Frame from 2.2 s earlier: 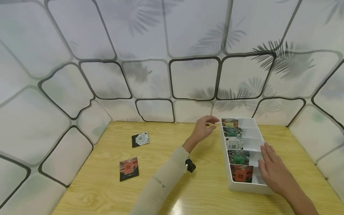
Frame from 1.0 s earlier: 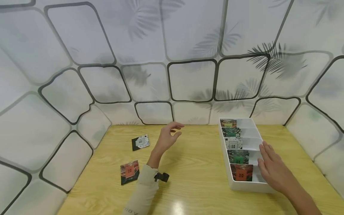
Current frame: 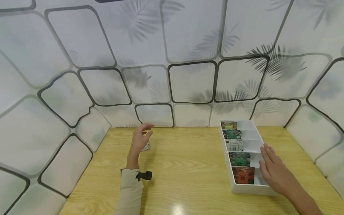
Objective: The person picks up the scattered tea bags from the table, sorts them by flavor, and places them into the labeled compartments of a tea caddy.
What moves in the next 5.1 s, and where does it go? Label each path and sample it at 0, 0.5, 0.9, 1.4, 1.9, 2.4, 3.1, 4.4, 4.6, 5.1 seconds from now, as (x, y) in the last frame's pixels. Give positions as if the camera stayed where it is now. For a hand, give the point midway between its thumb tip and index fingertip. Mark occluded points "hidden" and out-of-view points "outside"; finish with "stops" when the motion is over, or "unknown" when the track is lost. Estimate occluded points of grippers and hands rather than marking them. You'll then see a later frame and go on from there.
light gray and black tea bag: (146, 147) (146, 147) (141, 144) (141, 145) (142, 146) (143, 143) (147, 140) (161, 129) (164, 128) (175, 128)
left hand: (154, 128) (145, 135) (142, 139) (142, 144) (143, 143) (143, 138) (149, 137) (161, 127) (163, 125) (173, 125)

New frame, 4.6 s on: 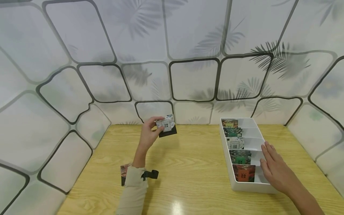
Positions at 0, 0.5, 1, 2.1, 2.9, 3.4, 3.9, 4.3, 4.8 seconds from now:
light gray and black tea bag: (166, 126) (177, 126) (187, 126) (215, 130) (234, 132) (240, 134) (238, 139) (236, 143) (236, 143)
left hand: (164, 123) (174, 123) (185, 123) (213, 126) (230, 128) (236, 131) (233, 136) (231, 135) (227, 138)

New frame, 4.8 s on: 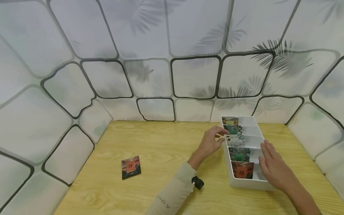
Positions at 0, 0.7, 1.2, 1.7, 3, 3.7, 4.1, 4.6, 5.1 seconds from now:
left hand: (226, 136) (212, 140) (200, 141) (184, 141) (142, 155) (134, 164) (134, 165) (131, 165) (136, 159)

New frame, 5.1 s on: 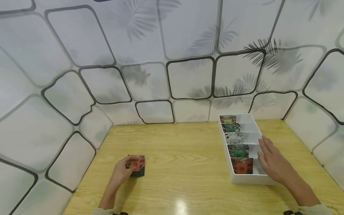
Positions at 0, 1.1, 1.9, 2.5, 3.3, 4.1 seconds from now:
red and black tea bag: (136, 165) (156, 150) (175, 140) (185, 138) (204, 139) (226, 143)
left hand: (137, 162) (156, 148) (173, 139) (184, 137) (202, 137) (224, 139)

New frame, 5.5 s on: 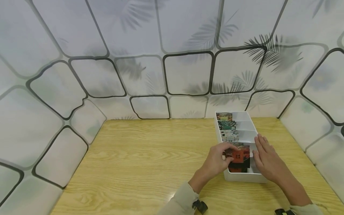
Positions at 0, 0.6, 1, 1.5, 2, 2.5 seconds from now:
red and black tea bag: (238, 157) (239, 166) stops
left hand: (235, 154) (231, 152) (219, 150) (199, 147) (169, 136) (151, 125)
right hand: (254, 144) (254, 144) (254, 144) (253, 144) (245, 134) (245, 124)

